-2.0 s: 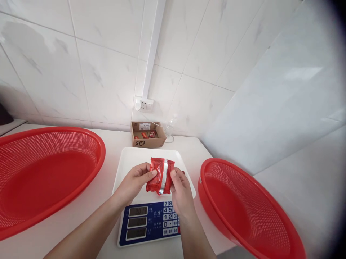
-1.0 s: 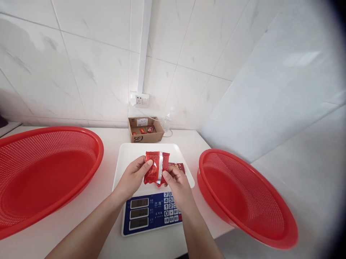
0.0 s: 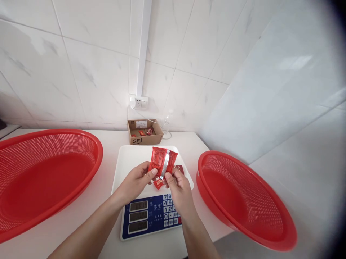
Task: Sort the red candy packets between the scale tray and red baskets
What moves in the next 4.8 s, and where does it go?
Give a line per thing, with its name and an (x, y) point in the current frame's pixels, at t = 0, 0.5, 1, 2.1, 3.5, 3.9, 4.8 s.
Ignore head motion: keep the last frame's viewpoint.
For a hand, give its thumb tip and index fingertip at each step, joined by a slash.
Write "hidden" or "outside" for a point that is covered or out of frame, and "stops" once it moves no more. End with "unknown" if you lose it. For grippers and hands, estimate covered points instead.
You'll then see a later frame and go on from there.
red packet with wedding couple picture and silver seam: (163, 163) (163, 165) (162, 171) (156, 176) (161, 171) (162, 169) (160, 168)
left hand: (158, 167)/(159, 173) (157, 168)/(156, 177) (163, 178)/(165, 176) (156, 167)/(155, 174) (161, 173)/(161, 174) (160, 172)/(160, 173) (158, 168)/(159, 170)
right hand: (166, 171)/(163, 176) (169, 169)/(163, 170) (169, 171)/(164, 174) (163, 174)/(159, 175) (168, 171)/(162, 175) (163, 176)/(158, 173) (166, 175)/(157, 181)

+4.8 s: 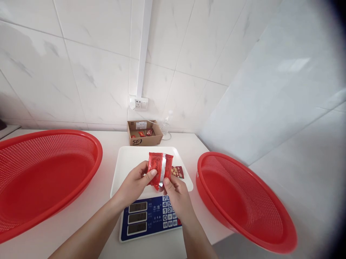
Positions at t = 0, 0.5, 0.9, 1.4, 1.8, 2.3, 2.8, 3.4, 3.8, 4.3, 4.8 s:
red packet with wedding couple picture and silver seam: (160, 168) (159, 173) (160, 173) (158, 175) (160, 176) (158, 177) (163, 174) stops
left hand: (158, 169)/(159, 171) (159, 171)/(159, 172) (159, 170)/(159, 169) (157, 170)/(157, 174) (160, 172)/(161, 172) (157, 168)/(156, 174) (159, 173)/(159, 178) (160, 173)/(163, 176) (163, 176)/(165, 182) (165, 179)/(170, 181) (165, 181)/(170, 182)
right hand: (165, 176)/(157, 182) (165, 174)/(160, 184) (166, 173)/(162, 182) (163, 175)/(157, 172) (165, 173)/(159, 171) (164, 175)/(158, 172) (170, 173)/(162, 171) (168, 174)/(162, 180) (168, 174)/(164, 183) (169, 174)/(163, 182) (166, 180)/(160, 180)

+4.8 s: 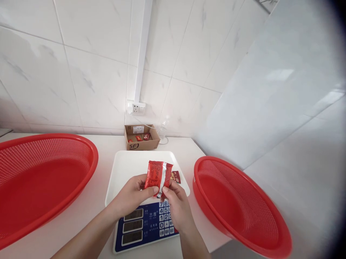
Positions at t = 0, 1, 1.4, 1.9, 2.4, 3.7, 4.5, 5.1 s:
red packet with wedding couple picture and silver seam: (159, 178) (158, 179) (157, 180) (158, 185) (156, 187) (157, 180) (160, 175) (160, 175)
left hand: (161, 187)/(166, 187) (161, 185)/(162, 188) (158, 183)/(156, 187) (159, 184)/(159, 187) (159, 185)/(160, 187) (157, 176)/(158, 179) (157, 178)/(159, 181) (157, 178)/(159, 183)

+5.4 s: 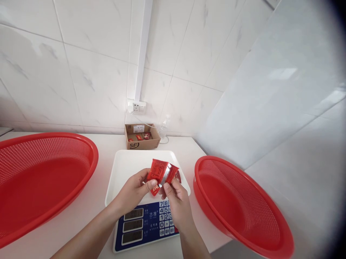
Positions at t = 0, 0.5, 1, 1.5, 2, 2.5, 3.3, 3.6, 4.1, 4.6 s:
red packet with wedding couple picture and silver seam: (162, 175) (158, 176) (159, 183) (163, 185) (159, 178) (159, 181) (144, 165) (148, 165) stops
left hand: (157, 179)/(161, 177) (155, 176)/(154, 166) (160, 184)/(159, 179) (163, 187)/(162, 180) (156, 177)/(155, 171) (161, 183)/(161, 177) (151, 184)/(151, 171) (148, 178)/(150, 165) (164, 193)/(165, 180) (182, 188)/(178, 175)
right hand: (165, 181)/(158, 178) (176, 183)/(175, 168) (168, 183)/(164, 183) (170, 178)/(167, 181) (162, 182)/(161, 174) (160, 180)/(156, 175) (161, 180)/(159, 172) (179, 176)/(178, 164) (237, 201)/(228, 192) (201, 196)/(193, 177)

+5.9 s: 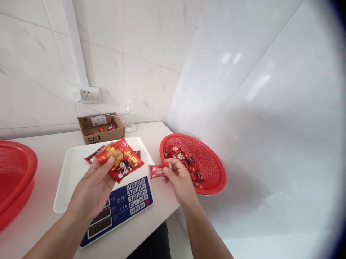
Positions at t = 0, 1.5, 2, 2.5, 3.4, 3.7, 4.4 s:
large red packet with biscuit picture: (120, 159) (197, 136) hidden hidden hidden hidden hidden
red candy packet with gold label: hidden hidden hidden hidden (72, 196) (84, 201) (123, 180)
small dark red candy packet: hidden hidden hidden hidden (65, 215) (71, 207) (83, 192)
left hand: (114, 156)/(115, 147) (75, 213)/(80, 205) (97, 204)/(103, 195) (108, 191)/(113, 186) (70, 186)/(73, 178) (90, 192)/(90, 183) (83, 191)/(82, 179)
right hand: (163, 166)/(164, 162) (199, 140)/(204, 135) (181, 169)/(178, 155) unknown

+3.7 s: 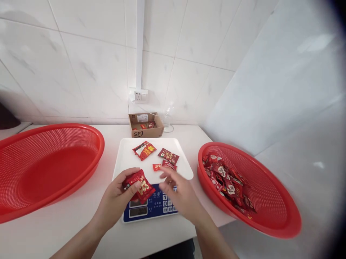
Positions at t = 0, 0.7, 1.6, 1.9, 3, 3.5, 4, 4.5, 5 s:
red candy packet with gold label: (141, 186) (168, 178) (160, 184) (163, 173) (149, 162) stops
small dark red candy packet: (127, 186) (135, 177) (143, 170) (144, 163) (151, 172) (140, 170) (142, 177) (142, 174) (147, 171)
left hand: (141, 179)/(139, 171) (136, 176)/(134, 166) (138, 172)/(145, 166) (138, 163)/(145, 161) (151, 170)/(158, 166) (149, 173)/(148, 171) (159, 175)/(146, 183) (157, 167)/(146, 181) (160, 171)/(158, 178)
right hand: (160, 182)/(159, 165) (172, 182)/(174, 169) (167, 185)/(165, 178) (169, 175)/(167, 168) (156, 181)/(154, 177) (162, 184)/(157, 180) stops

